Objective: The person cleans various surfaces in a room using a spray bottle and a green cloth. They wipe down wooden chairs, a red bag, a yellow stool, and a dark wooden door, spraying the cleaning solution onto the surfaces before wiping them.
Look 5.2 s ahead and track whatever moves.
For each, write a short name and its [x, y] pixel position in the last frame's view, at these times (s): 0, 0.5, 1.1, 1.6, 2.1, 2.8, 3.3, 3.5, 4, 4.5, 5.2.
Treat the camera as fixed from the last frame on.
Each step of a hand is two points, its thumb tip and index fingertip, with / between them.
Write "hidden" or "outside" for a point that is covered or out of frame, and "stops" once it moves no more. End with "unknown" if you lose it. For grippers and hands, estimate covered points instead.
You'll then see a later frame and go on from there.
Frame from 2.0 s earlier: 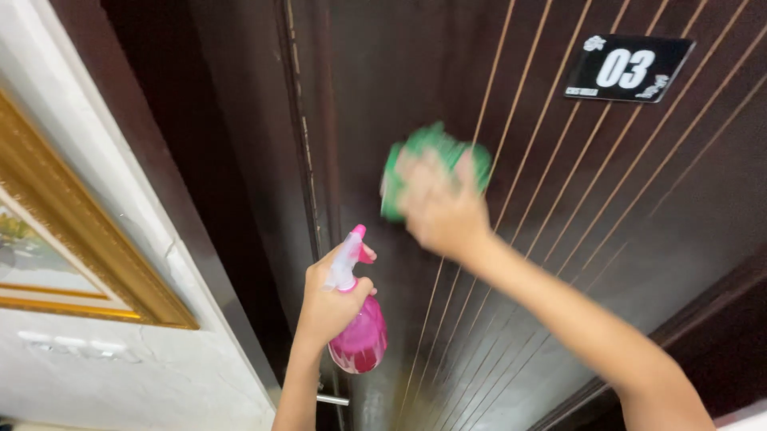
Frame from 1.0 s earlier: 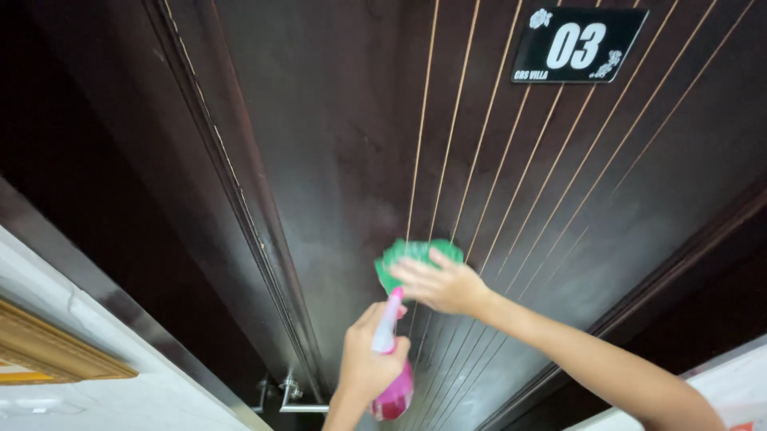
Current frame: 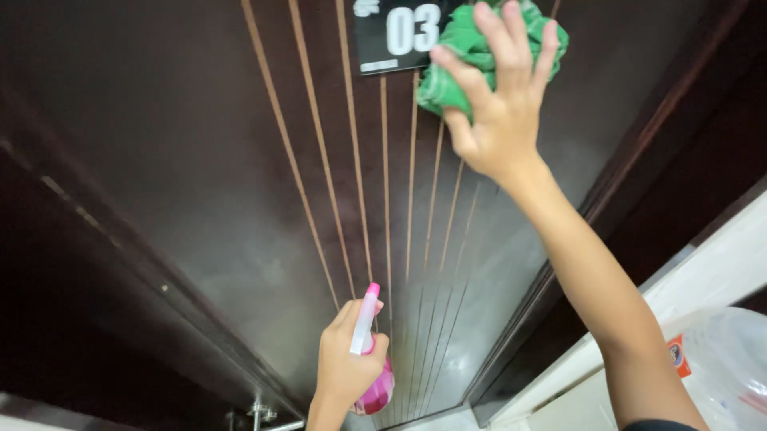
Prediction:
pink spray bottle: [370, 362] [426, 332] [478, 314] [510, 311] [518, 316] [527, 320] [553, 316] [563, 312] [532, 331] [532, 331] [505, 329]
green cloth: [491, 54] [494, 231] [540, 247] [606, 124] [689, 102] [611, 215] [727, 41] [707, 80] [578, 263] [655, 155] [595, 185]
left hand: [375, 336]/[376, 305] [431, 306]/[433, 278] [480, 292]/[484, 265] [511, 289]/[517, 262] [521, 298]/[527, 269] [529, 303]/[533, 274] [565, 295]/[570, 271] [576, 290]/[578, 276] [538, 309]/[542, 288] [533, 306]/[538, 284] [506, 301]/[507, 281]
right hand: [444, 116]/[436, 72] [484, 256]/[483, 247] [519, 264]/[516, 247] [562, 165]/[569, 134] [649, 131]/[647, 109] [581, 223]/[609, 200] [681, 36]/[717, 7] [652, 104]/[700, 59] [552, 270]/[571, 253] [612, 170]/[644, 137] [559, 202]/[583, 176]

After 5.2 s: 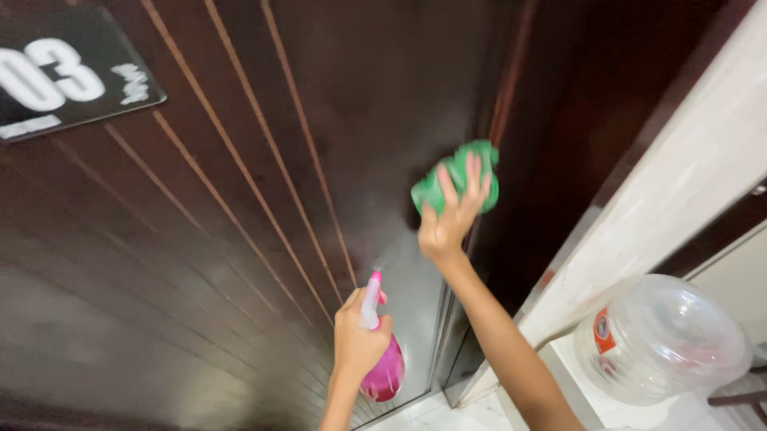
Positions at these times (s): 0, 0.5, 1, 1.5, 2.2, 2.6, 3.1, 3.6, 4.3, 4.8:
pink spray bottle: [380, 347] [340, 364] [331, 379] [317, 391] [317, 391] [335, 381] [321, 385] [283, 426] outside outside
green cloth: [457, 180] [458, 167] [457, 178] [390, 286] [428, 224] [446, 200] [424, 173] [443, 247] [389, 171] [303, 221]
left hand: [382, 316]/[382, 293] [341, 337]/[341, 309] [333, 350]/[332, 323] [320, 363]/[317, 335] [320, 357]/[316, 331] [339, 352]/[336, 325] [324, 357]/[323, 332] [289, 392]/[291, 363] [234, 423]/[233, 393] [223, 427]/[222, 395]
right hand: [425, 201]/[442, 171] [430, 188]/[457, 157] [427, 198]/[454, 166] [391, 300]/[378, 303] [415, 251]/[403, 242] [433, 219]/[465, 174] [387, 195]/[441, 153] [447, 240]/[473, 234] [351, 189]/[384, 149] [290, 252]/[268, 230]

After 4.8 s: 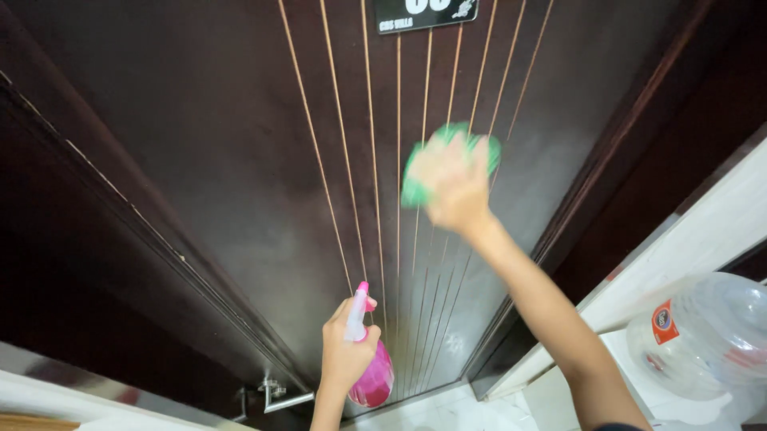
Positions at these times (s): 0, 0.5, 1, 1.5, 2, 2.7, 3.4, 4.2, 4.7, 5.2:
pink spray bottle: [368, 354] [360, 353] [386, 345] [421, 331] [464, 305] [459, 306] [387, 351] [356, 355] [333, 367] [322, 374]
green cloth: [449, 164] [392, 270] [446, 226] [575, 125] [537, 219] [577, 229] [408, 279] [439, 272] [377, 270] [387, 109]
left hand: [371, 327]/[371, 300] [362, 326]/[361, 302] [389, 318]/[389, 291] [424, 306]/[426, 280] [469, 283]/[469, 260] [454, 289]/[451, 266] [379, 327]/[370, 306] [350, 331]/[344, 307] [327, 343]/[318, 319] [316, 348]/[308, 324]
right hand: [429, 191]/[421, 168] [390, 277]/[365, 275] [428, 241]/[428, 218] [538, 155]/[555, 121] [526, 238]/[511, 225] [571, 231]/[589, 218] [407, 294]/[379, 293] [443, 288]/[415, 292] [375, 281]/[352, 270] [357, 157]/[344, 119]

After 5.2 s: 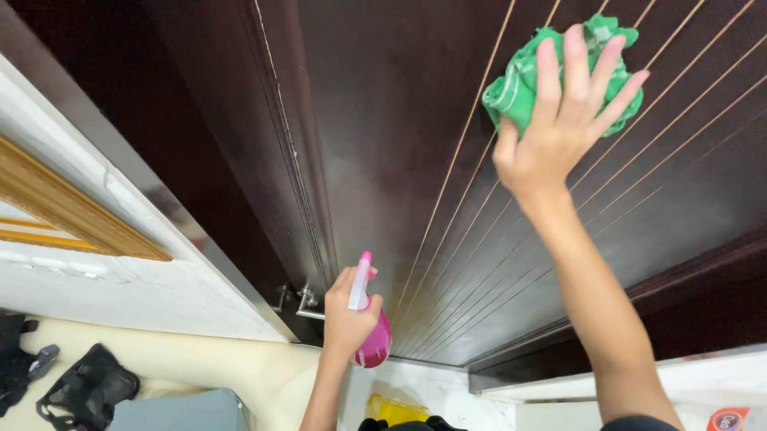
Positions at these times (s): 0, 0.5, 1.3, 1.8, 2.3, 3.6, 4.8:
pink spray bottle: [369, 321] [365, 317] [349, 322] [339, 329] [328, 337] [309, 346] [324, 336]
green cloth: [563, 81] [436, 229] [408, 206] [379, 240] [362, 96] [300, 96] [399, 208]
left hand: [372, 295]/[372, 269] [367, 292]/[369, 266] [350, 298]/[350, 272] [338, 304]/[336, 278] [326, 312]/[323, 287] [305, 318]/[300, 297] [325, 309]/[322, 285]
right hand: [497, 125]/[509, 76] [432, 241]/[408, 226] [404, 222]/[379, 204] [374, 248]/[352, 230] [332, 142]/[304, 102] [282, 138]/[246, 103] [395, 222]/[375, 208]

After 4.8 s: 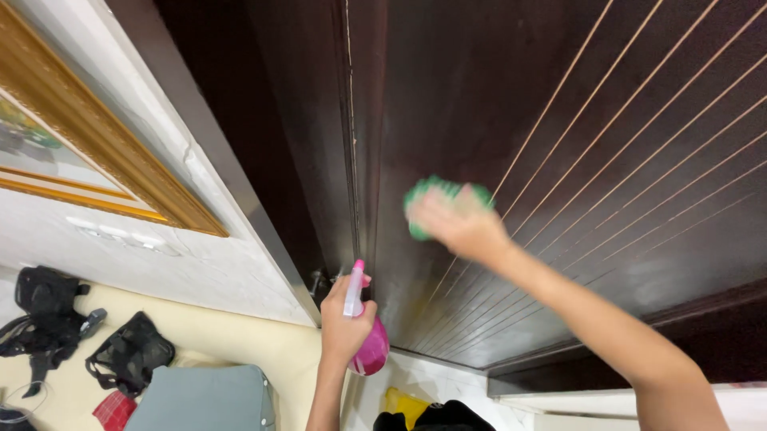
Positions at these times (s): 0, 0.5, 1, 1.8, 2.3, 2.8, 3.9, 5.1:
pink spray bottle: [366, 328] [366, 329] [356, 339] [350, 352] [355, 346] [352, 347] [354, 344] [381, 337]
green cloth: [446, 206] [427, 259] [342, 171] [351, 241] [329, 157] [324, 51] [384, 221] [445, 272]
left hand: [368, 301]/[366, 277] [366, 305]/[365, 281] [354, 313]/[350, 291] [346, 326]/[340, 305] [353, 317]/[347, 297] [351, 318]/[345, 298] [353, 317]/[349, 295] [383, 311]/[382, 289]
right hand: [441, 220]/[422, 205] [427, 266]/[401, 254] [338, 194]/[310, 171] [349, 254]/[329, 241] [324, 186]/[295, 159] [309, 97]/[278, 51] [387, 234]/[363, 219] [445, 279]/[419, 268]

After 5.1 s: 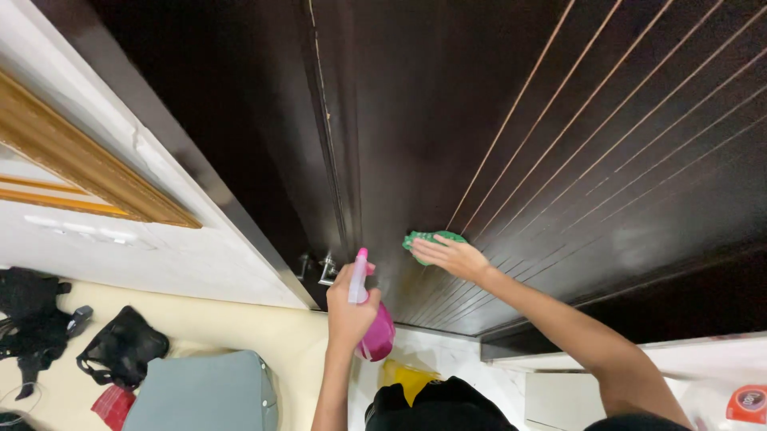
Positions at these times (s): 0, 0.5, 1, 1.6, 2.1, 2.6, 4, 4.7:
pink spray bottle: [372, 315] [397, 306] [441, 303] [522, 315] [555, 322] [576, 318] [526, 338] [456, 407]
green cloth: [434, 245] [468, 218] [749, 189] [752, 230] [687, 301] [666, 292] [656, 291] [574, 341]
left hand: [372, 289]/[370, 266] [399, 282]/[400, 258] [448, 280]/[454, 259] [530, 296]/[540, 275] [561, 301]/[570, 281] [580, 300]/[588, 280] [533, 329]/[542, 313] [464, 394]/[471, 382]
right hand: [435, 252]/[408, 243] [462, 233]/[444, 216] [694, 190]/outside [742, 231]/outside [695, 300]/[714, 298] [654, 288]/[693, 290] [644, 283]/[680, 286] [583, 342]/[583, 333]

